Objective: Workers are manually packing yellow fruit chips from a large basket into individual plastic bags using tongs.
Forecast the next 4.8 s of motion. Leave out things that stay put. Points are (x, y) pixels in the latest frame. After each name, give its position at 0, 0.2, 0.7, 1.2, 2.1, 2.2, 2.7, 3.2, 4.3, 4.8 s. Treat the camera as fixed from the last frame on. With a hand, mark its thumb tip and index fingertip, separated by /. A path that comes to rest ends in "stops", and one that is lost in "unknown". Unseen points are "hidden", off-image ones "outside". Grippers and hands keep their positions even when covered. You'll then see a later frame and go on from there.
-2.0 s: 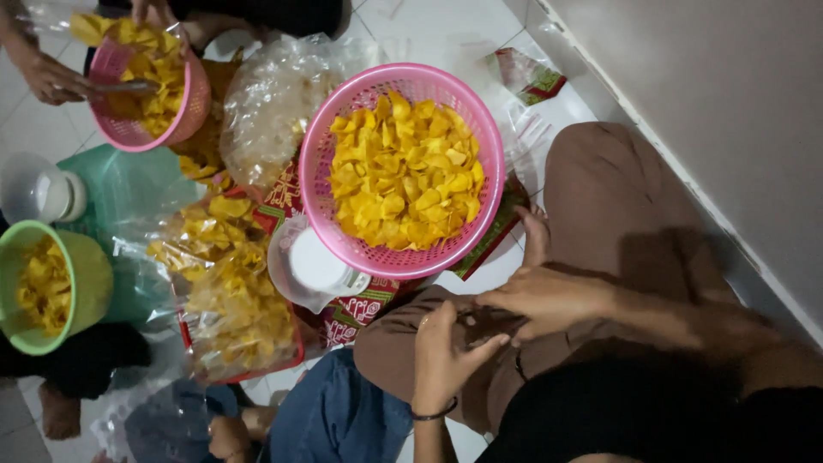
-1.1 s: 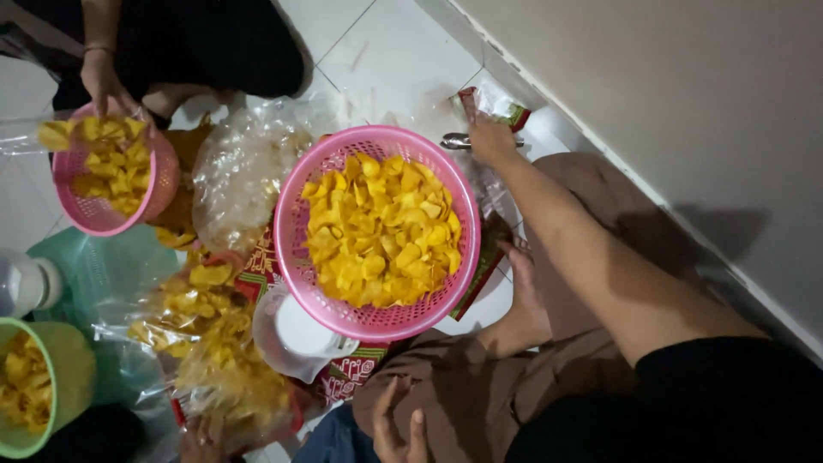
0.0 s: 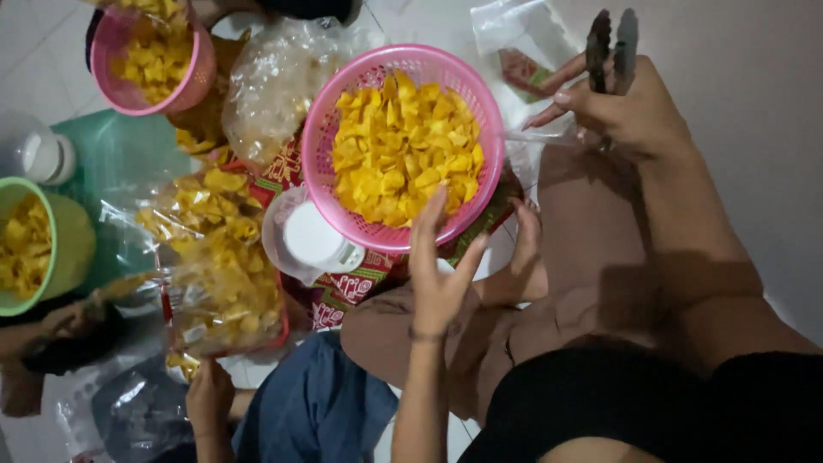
metal tongs: (610, 71) (614, 91) (688, 78) (750, 108) (680, 104) (638, 119) (583, 138) (563, 139) (485, 277) (476, 271)
small clear plastic bag: (521, 67) (500, 107) (567, 202) (660, 105) (568, 182) (537, 196) (490, 227) (469, 241) (412, 220) (415, 220)
left hand: (486, 240)/(443, 191) (523, 187)/(471, 117) (533, 241)/(537, 237) (546, 216)/(526, 211) (546, 257)/(538, 231) (546, 275)/(508, 222) (475, 267)/(474, 266) (451, 287)/(456, 271) (403, 271)/(402, 249) (411, 275)/(402, 256)
right hand: (561, 105)/(554, 92) (561, 127)/(550, 112) (628, 74)/(632, 67) (811, 32)/(796, 15) (616, 108)/(620, 96) (577, 129)/(576, 112) (527, 159)/(521, 148) (514, 159)/(512, 137) (485, 286)/(457, 283) (474, 260)/(444, 273)

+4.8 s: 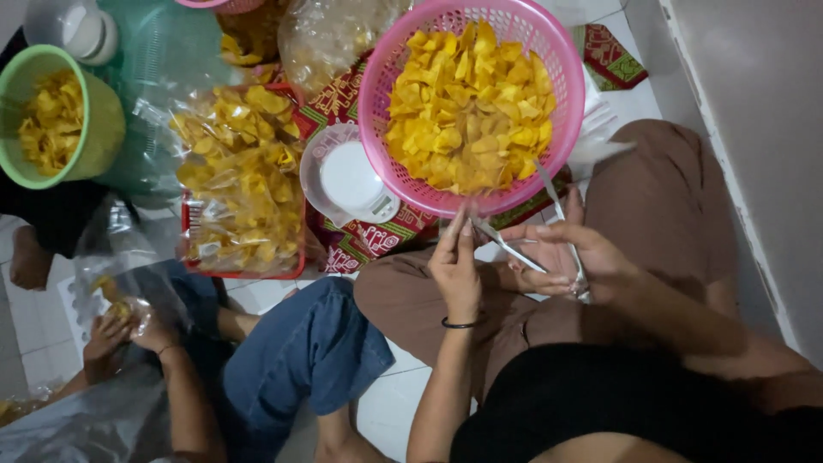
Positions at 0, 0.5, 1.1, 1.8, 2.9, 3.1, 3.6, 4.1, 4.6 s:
metal tongs: (543, 242) (561, 205) (537, 234) (540, 175) (552, 246) (543, 238) (512, 223) (491, 241) (486, 245)
small clear plastic bag: (489, 174) (486, 175) (444, 167) (490, 186) (454, 191) (452, 193) (463, 222) (445, 226) (451, 234)
left hand: (466, 230)/(461, 209) (470, 222)/(463, 221) (473, 231)/(469, 210) (521, 239)/(526, 236) (473, 235)/(464, 207) (475, 239)/(462, 210) (473, 253)/(462, 225) (476, 228)/(465, 215) (462, 228)/(461, 217)
right hand: (544, 230)/(507, 236) (557, 209)/(522, 187) (533, 245)/(505, 232) (507, 207)/(509, 191) (575, 295)/(546, 262) (567, 274)/(523, 240) (529, 252)/(512, 225) (515, 260)/(512, 238) (510, 258)/(510, 238)

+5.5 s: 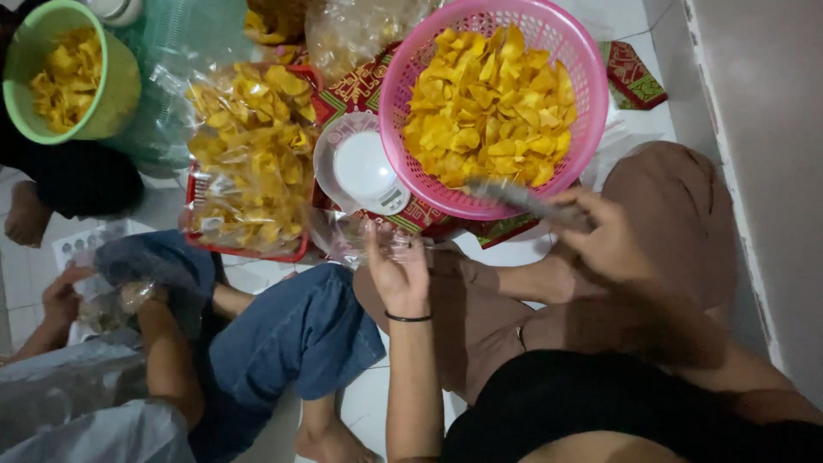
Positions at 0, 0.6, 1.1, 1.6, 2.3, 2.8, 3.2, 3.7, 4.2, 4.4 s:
metal tongs: (530, 203) (520, 161) (522, 162) (528, 143) (595, 99) (594, 86) (549, 96) (571, 96) (606, 102) (587, 120)
small clear plastic bag: (370, 239) (375, 244) (377, 246) (383, 247) (383, 251) (387, 250) (390, 251) (393, 244) stops
left hand: (369, 226)/(376, 226) (375, 231)/(381, 232) (375, 235)/(381, 235) (377, 234)/(382, 233) (373, 241)/(378, 235) (376, 241)/(382, 235) (381, 240)/(386, 236) (383, 230)/(388, 225) (381, 223)/(392, 223) (386, 213)/(394, 217)
right hand: (547, 235)/(545, 207) (494, 180)/(503, 131) (497, 180)/(504, 140) (495, 165)/(504, 139) (569, 119)/(596, 77) (566, 96)/(590, 67) (529, 112)/(548, 89) (544, 118)/(554, 82) (568, 123)/(587, 79) (552, 140)/(574, 100)

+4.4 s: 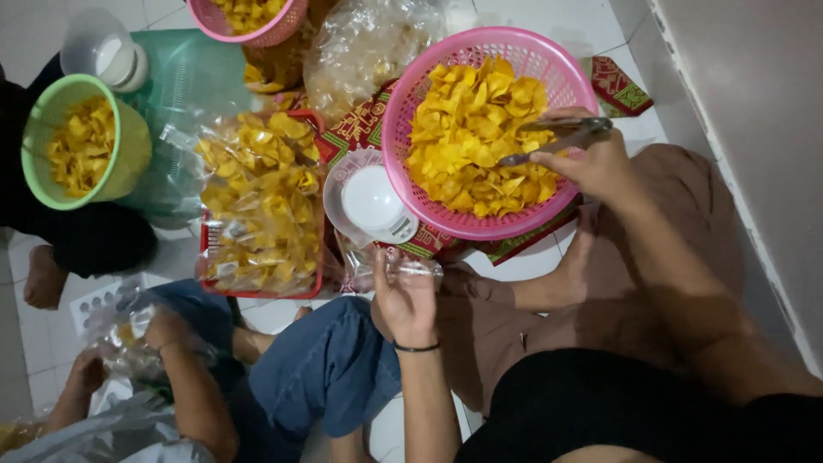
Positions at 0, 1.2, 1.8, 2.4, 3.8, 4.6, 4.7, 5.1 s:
metal tongs: (559, 139) (498, 259) (533, 232) (543, 255) (552, 151) (516, 163) (529, 156) (577, 198)
small clear plastic bag: (391, 270) (438, 229) (454, 217) (467, 251) (419, 266) (420, 260) (420, 259) (410, 244)
yellow fruit chip: hidden (433, 235) (452, 216) (466, 252) (412, 265) (413, 260) (413, 259) (400, 248)
left hand: (379, 247)/(387, 250) (411, 212)/(420, 202) (406, 227)/(442, 194) (454, 252)/(453, 216) (401, 263)/(393, 238) (404, 255)/(406, 242) (404, 253)/(409, 244) (404, 248)/(387, 223)
right hand: (529, 160)/(545, 121) (472, 269)/(461, 262) (511, 252)/(495, 234) (542, 284)/(509, 264) (520, 172)/(536, 123) (491, 185)/(495, 158) (501, 177)/(507, 150) (543, 221)/(542, 193)

